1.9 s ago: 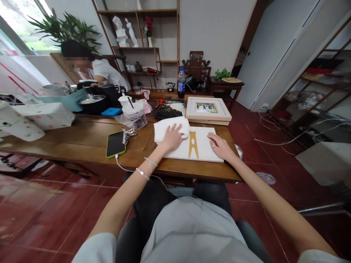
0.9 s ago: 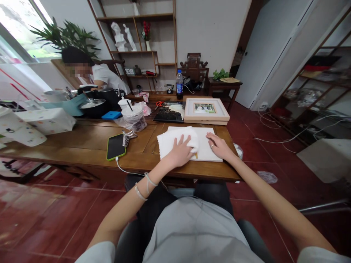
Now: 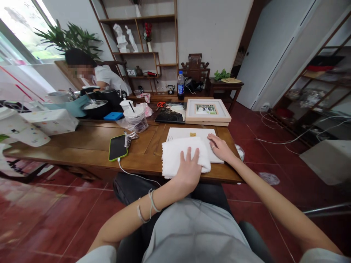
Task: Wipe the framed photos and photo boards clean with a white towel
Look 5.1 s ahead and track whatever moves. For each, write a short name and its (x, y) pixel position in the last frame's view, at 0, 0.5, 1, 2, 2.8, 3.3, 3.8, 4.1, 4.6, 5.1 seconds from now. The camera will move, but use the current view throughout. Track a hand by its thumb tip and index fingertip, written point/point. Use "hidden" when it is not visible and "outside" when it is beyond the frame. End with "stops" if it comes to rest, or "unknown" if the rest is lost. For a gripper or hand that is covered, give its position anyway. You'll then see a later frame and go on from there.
folded white towel: (185, 157) (185, 131) (189, 142) (192, 150) (191, 133) (198, 162) (189, 133) (191, 142) (190, 151) (183, 134)
left hand: (199, 169)/(199, 166) (200, 140)/(198, 136) (203, 154)/(203, 151) (208, 161)/(206, 157) (206, 139)/(205, 134) (218, 172)/(215, 163) (203, 143)/(202, 139) (204, 154)/(204, 151) (203, 165)/(203, 162) (196, 144)/(196, 142)

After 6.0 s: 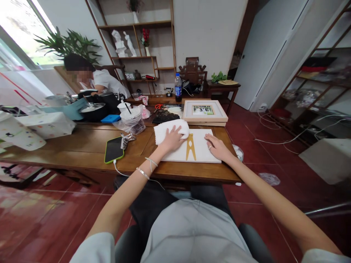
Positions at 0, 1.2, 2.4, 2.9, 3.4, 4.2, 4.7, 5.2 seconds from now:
folded white towel: (171, 131) (184, 151) (151, 145) (158, 149) stops
white photo board with couple portrait: (190, 146) (187, 139) hidden (208, 89) (173, 108) (164, 89) (165, 101) (166, 102)
left hand: (185, 139)/(184, 136) (188, 160)/(192, 161) (158, 152)/(159, 156) (153, 144)/(155, 153) (180, 142)/(177, 138) (166, 101)/(165, 96) (167, 110)/(166, 105) unknown

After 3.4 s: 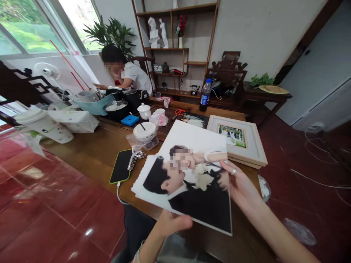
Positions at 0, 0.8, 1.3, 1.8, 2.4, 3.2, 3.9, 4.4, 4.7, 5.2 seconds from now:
white photo board with couple portrait: (191, 172) (187, 118) (185, 125) (187, 126) (188, 126) (187, 122) (184, 120) (185, 123) (187, 127) (187, 131)
dark wedding photo board: (193, 120) (193, 120) (193, 120) (193, 120) (193, 120) (178, 134) (173, 144) (158, 169) (155, 185) (157, 187)
left hand: (189, 218)/(189, 189) (186, 126)/(186, 120) (186, 131)/(186, 124) unknown
right hand: (219, 161)/(214, 157) (204, 164)/(195, 167) (192, 151)/(192, 149) (191, 135)/(190, 136) (192, 135)/(194, 134) (190, 130)/(193, 128) (192, 124)/(195, 120) (191, 129)/(194, 126) (192, 135)/(192, 133) (191, 144)/(191, 140)

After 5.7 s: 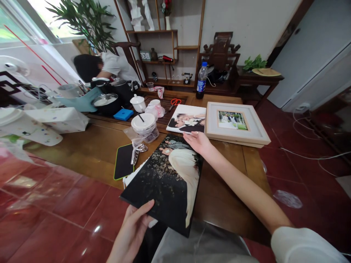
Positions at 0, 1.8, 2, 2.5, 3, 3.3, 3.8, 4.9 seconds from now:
folded white towel: (129, 180) (156, 187) (154, 188) (153, 188) (154, 191) (154, 190) (149, 187) (152, 181)
dark wedding photo board: (167, 177) (225, 172) (223, 170) (220, 171) stops
left hand: (155, 201)/(151, 188) (151, 174)/(148, 160) (152, 169)/(151, 162) (149, 168)/(149, 164) (158, 161)/(159, 160) (158, 159)/(158, 159) (147, 160)/(145, 151) (137, 171)/(135, 163)
right hand: (192, 134)/(190, 130) (255, 176)/(252, 174) (249, 173)/(253, 178) (210, 170)/(208, 168) (165, 167)/(163, 153) (162, 156)/(162, 148) (159, 182)/(161, 168) (161, 159)/(160, 155)

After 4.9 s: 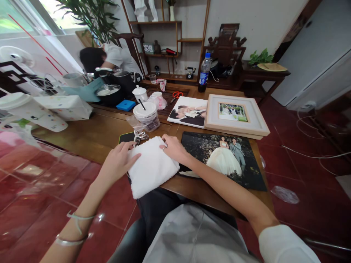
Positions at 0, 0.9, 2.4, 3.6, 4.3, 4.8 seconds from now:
folded white towel: (152, 166) (148, 163) (173, 154) (162, 135) (176, 141) (174, 141)
left hand: (139, 155)/(137, 148) (145, 184)/(145, 184) (179, 161)/(183, 161) (167, 149)/(172, 146) (188, 152)/(187, 152) (187, 151)/(187, 150)
right hand: (161, 146)/(161, 142) (171, 165)/(163, 162) (239, 165)/(244, 153) (236, 167)/(235, 159) (234, 165)/(233, 158) (240, 173)/(236, 165)

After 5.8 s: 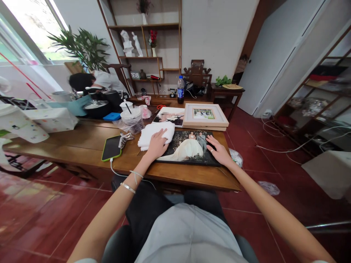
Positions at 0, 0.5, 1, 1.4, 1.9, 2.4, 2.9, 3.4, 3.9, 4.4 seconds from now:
folded white towel: (156, 136) (156, 136) (158, 132) (167, 155) (162, 131) (168, 153) (159, 134) (156, 137) (173, 166) (169, 134)
left hand: (167, 143)/(168, 143) (167, 143)/(167, 142) (164, 138)/(167, 137) (175, 166)/(180, 164) (175, 140)/(173, 137) (178, 166)/(180, 164) (171, 141)/(172, 139) (168, 143)/(168, 141) (184, 183)/(186, 182) (182, 142)/(182, 138)

